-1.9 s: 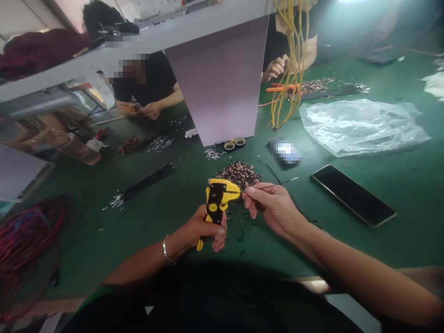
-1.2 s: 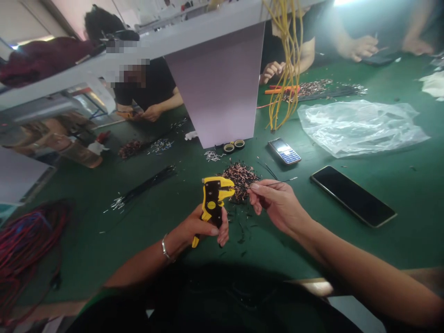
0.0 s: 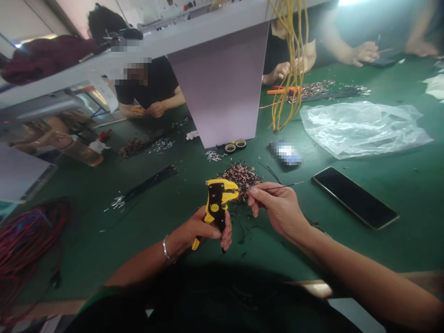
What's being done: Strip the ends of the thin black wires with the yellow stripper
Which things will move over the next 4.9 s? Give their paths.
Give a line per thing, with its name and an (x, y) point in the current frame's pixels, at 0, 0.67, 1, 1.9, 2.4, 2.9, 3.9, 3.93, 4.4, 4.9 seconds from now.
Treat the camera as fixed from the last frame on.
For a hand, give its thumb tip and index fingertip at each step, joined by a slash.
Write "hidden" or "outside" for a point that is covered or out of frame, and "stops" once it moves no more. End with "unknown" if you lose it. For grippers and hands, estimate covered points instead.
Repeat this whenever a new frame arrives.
yellow and black wire stripper: (216, 203) (214, 203) (214, 204) (214, 205) (213, 200) (207, 190) (208, 190) (209, 190) (210, 194) (220, 203)
thin black wire: (273, 189) (272, 190) (271, 190) (271, 190) (275, 191) (279, 202) (280, 206) (282, 207) (274, 225) (258, 240)
left hand: (219, 237)/(228, 226) (223, 233)/(226, 226) (223, 234)/(221, 230) (224, 232)/(222, 227) (220, 232)/(225, 222) (217, 218)/(221, 207) (217, 217)/(221, 206) (216, 218)/(221, 207) (214, 226)/(226, 210) (228, 234)/(234, 224)
right hand: (249, 189)/(251, 195) (248, 190)/(249, 196) (249, 191)/(250, 197) (248, 191)/(249, 199) (249, 191)/(251, 197) (249, 199)/(248, 205) (250, 199)/(248, 207) (251, 198)/(248, 206) (251, 205)/(243, 205) (240, 218)/(231, 216)

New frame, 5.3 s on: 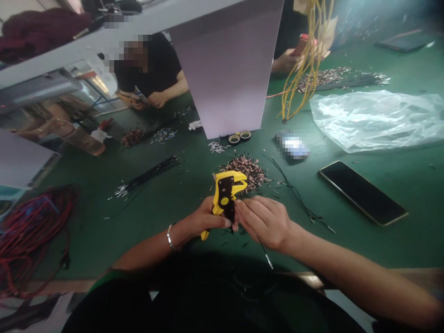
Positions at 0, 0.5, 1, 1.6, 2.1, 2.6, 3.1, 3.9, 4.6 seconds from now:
yellow and black wire stripper: (225, 196) (223, 198) (221, 191) (212, 179) (224, 163) (245, 173) (215, 175) (219, 180) (212, 185)
thin black wire: (257, 236) (255, 236) (263, 229) (268, 196) (263, 203) (258, 205) (256, 203) (262, 198) (267, 191)
left hand: (233, 227)/(237, 225) (238, 223)/(229, 226) (231, 220)/(230, 214) (218, 206)/(228, 194) (238, 180)/(245, 176) (239, 212)/(254, 187) (228, 206)/(233, 191) (236, 206)/(235, 197) (225, 214)/(231, 200)
right hand: (240, 215)/(234, 211) (237, 217)/(232, 213) (244, 208)/(235, 207) (240, 198)/(239, 201) (238, 206)/(239, 209) (234, 208)/(239, 220) (237, 206)/(237, 214) (235, 202)/(240, 211) (246, 197)/(248, 203)

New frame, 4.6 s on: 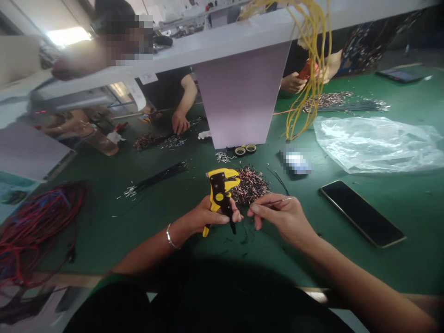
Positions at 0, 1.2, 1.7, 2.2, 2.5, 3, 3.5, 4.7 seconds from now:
yellow and black wire stripper: (219, 193) (224, 206) (223, 207) (223, 206) (223, 206) (222, 206) (223, 205) (214, 190)
thin black wire: (271, 203) (282, 196) (277, 197) stops
left hand: (230, 222)/(236, 209) (220, 241)/(248, 222) (223, 240)/(241, 231) (226, 239)/(236, 233) (228, 237)/(234, 234) (230, 236)/(234, 231) (234, 235)/(234, 229) (224, 216)/(229, 207)
right hand: (251, 208)/(252, 213) (265, 196)/(265, 197) (261, 198)/(260, 199) stops

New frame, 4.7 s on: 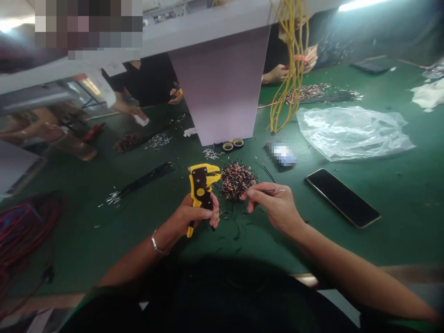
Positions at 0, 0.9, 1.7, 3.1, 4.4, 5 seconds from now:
yellow and black wire stripper: (201, 190) (200, 187) (205, 190) (220, 204) (221, 208) (217, 201)
thin black wire: (265, 191) (254, 218) (263, 208) (246, 227) (245, 226) (259, 192)
left hand: (213, 216)/(218, 206) (215, 209)/(218, 200) (215, 217)/(219, 203) (230, 232)/(230, 228) (233, 226)/(223, 229) (221, 231)/(229, 221)
right hand: (247, 192)/(245, 197) (242, 212)/(233, 215) (250, 201)/(240, 203) (236, 219)/(229, 216) (235, 217)/(229, 217) (246, 192)/(246, 199)

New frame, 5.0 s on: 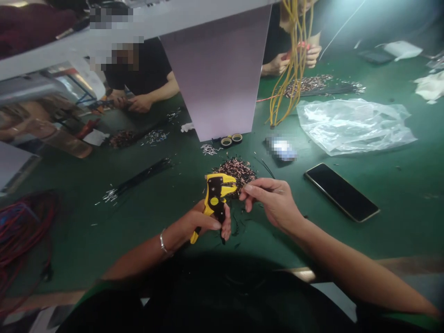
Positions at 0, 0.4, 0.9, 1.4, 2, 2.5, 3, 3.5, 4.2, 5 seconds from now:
yellow and black wire stripper: (215, 198) (210, 193) (205, 193) (211, 199) (213, 202) (212, 202) (212, 201) (212, 202) (205, 193) (211, 189)
thin black wire: (258, 188) (247, 204) (247, 203) (261, 181) (254, 184) (253, 185) (253, 185) (252, 185) (254, 183) (255, 187)
left hand: (219, 228)/(228, 217) (223, 212)/(226, 207) (220, 215)/(222, 208) (220, 228)/(226, 219) (221, 233)/(229, 224) (225, 230)/(226, 224) (226, 231)/(224, 226) (226, 230)/(222, 228) (217, 221)/(220, 212) (209, 224)/(227, 205)
right hand: (245, 188)/(245, 195) (229, 208)/(232, 216) (229, 209)/(234, 215) (249, 183)/(252, 189) (245, 186)/(246, 191) (244, 187)/(246, 192) (243, 187)/(246, 193) (243, 187)/(245, 193) (245, 184)/(246, 190) (242, 188)/(242, 195)

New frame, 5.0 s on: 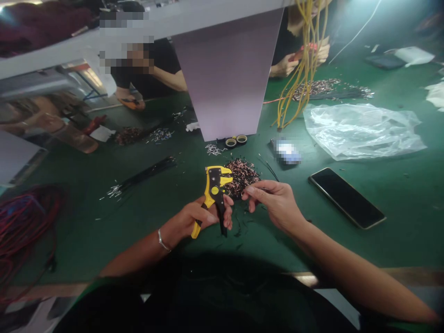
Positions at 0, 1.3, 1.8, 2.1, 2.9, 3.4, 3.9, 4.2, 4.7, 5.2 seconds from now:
yellow and black wire stripper: (215, 189) (217, 194) (217, 197) (219, 199) (218, 200) (218, 200) (217, 200) (217, 201) (217, 198) (210, 187)
thin black wire: (259, 189) (259, 203) (265, 189) (261, 188) stops
left hand: (213, 223)/(230, 205) (221, 226)/(231, 219) (216, 230)/(236, 215) (214, 235)/(235, 221) (218, 234)/(230, 227) (221, 233)/(228, 228) (226, 232)/(226, 227) (228, 233)/(225, 227) (224, 228)/(222, 222) (217, 219)/(219, 211)
right hand: (246, 189)/(246, 196) (247, 200)/(239, 204) (253, 190)/(251, 195) (251, 189)/(250, 193) (247, 190)/(246, 196) (248, 191)/(247, 197) (247, 190)/(247, 197) (248, 190)/(248, 196) (248, 189)/(248, 194) (246, 190)/(245, 198)

